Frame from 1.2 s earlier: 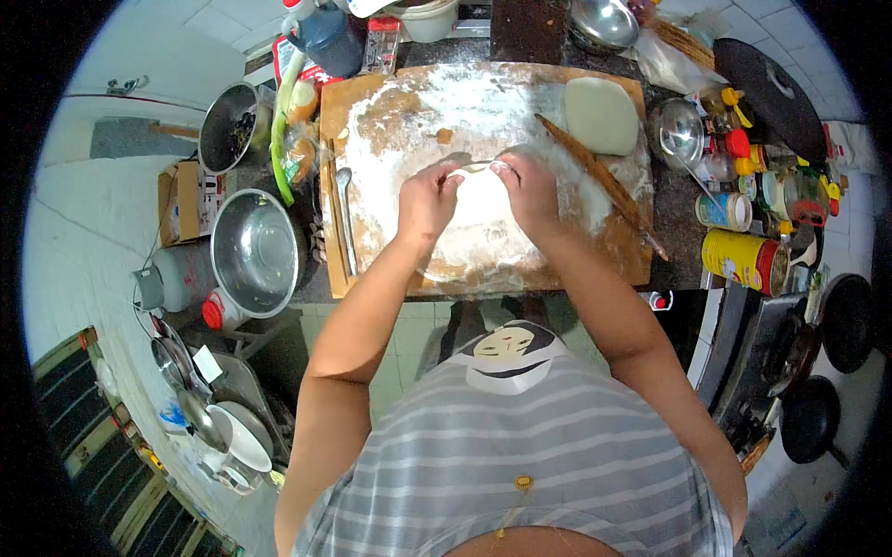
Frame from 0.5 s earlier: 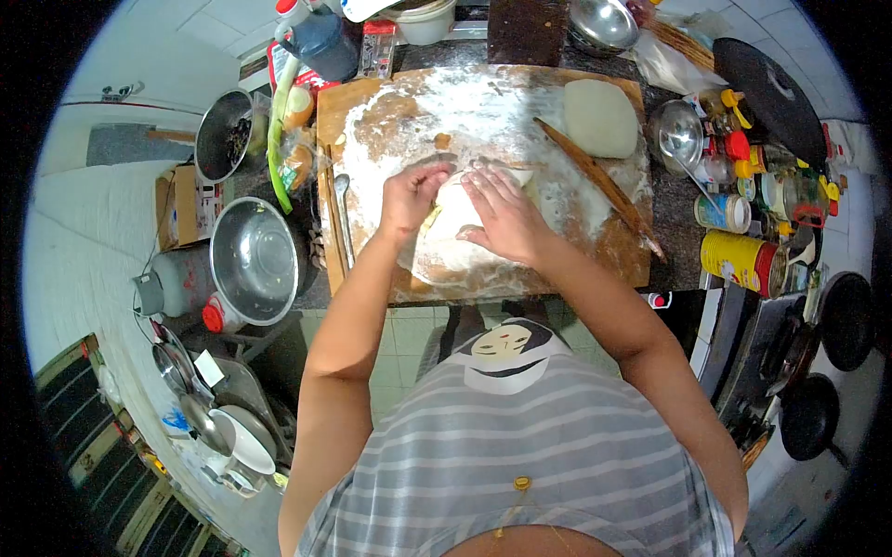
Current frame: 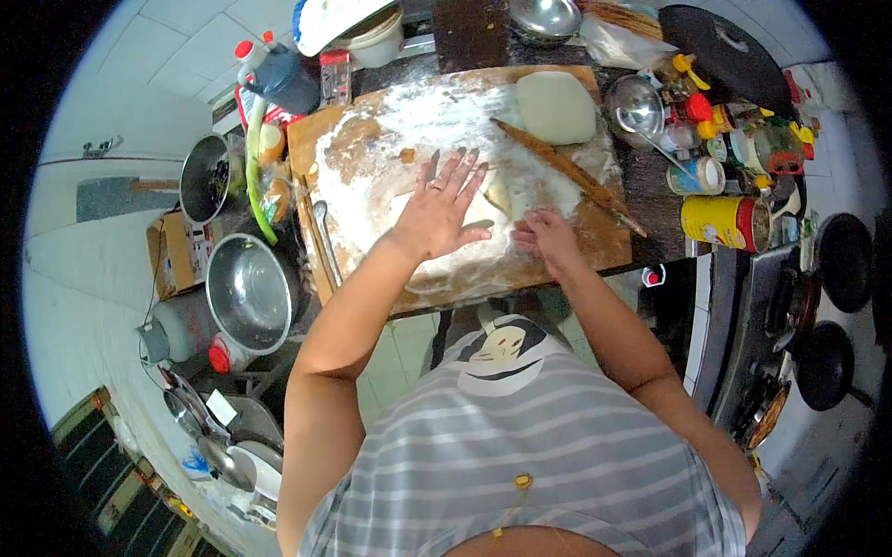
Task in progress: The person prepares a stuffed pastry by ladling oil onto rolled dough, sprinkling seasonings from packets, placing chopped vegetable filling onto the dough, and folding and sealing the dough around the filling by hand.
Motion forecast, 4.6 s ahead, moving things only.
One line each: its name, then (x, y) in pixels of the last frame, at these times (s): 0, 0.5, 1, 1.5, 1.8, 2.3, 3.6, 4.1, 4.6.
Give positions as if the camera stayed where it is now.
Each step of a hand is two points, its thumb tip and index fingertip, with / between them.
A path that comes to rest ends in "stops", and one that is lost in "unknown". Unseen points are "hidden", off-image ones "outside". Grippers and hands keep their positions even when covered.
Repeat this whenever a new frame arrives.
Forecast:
filled dough sheet: (467, 203) (463, 211) (460, 206) (440, 208) (436, 210) (415, 221) (436, 214) (447, 201) (457, 197)
left hand: (487, 228)/(479, 167) (477, 216)/(478, 184) (468, 210)/(468, 181) (449, 213)/(438, 173) (408, 204)/(416, 177) (374, 198)/(377, 180) (422, 234)/(410, 231) (465, 223)/(472, 216) (502, 229)/(483, 199)
right hand: (526, 212)/(525, 209) (496, 190)/(495, 194) (518, 184)/(505, 180) (474, 196)/(467, 189) (414, 232)/(417, 209) (412, 245)/(414, 198) (386, 198)/(384, 204) (457, 177)/(453, 173) (501, 178)/(483, 174)

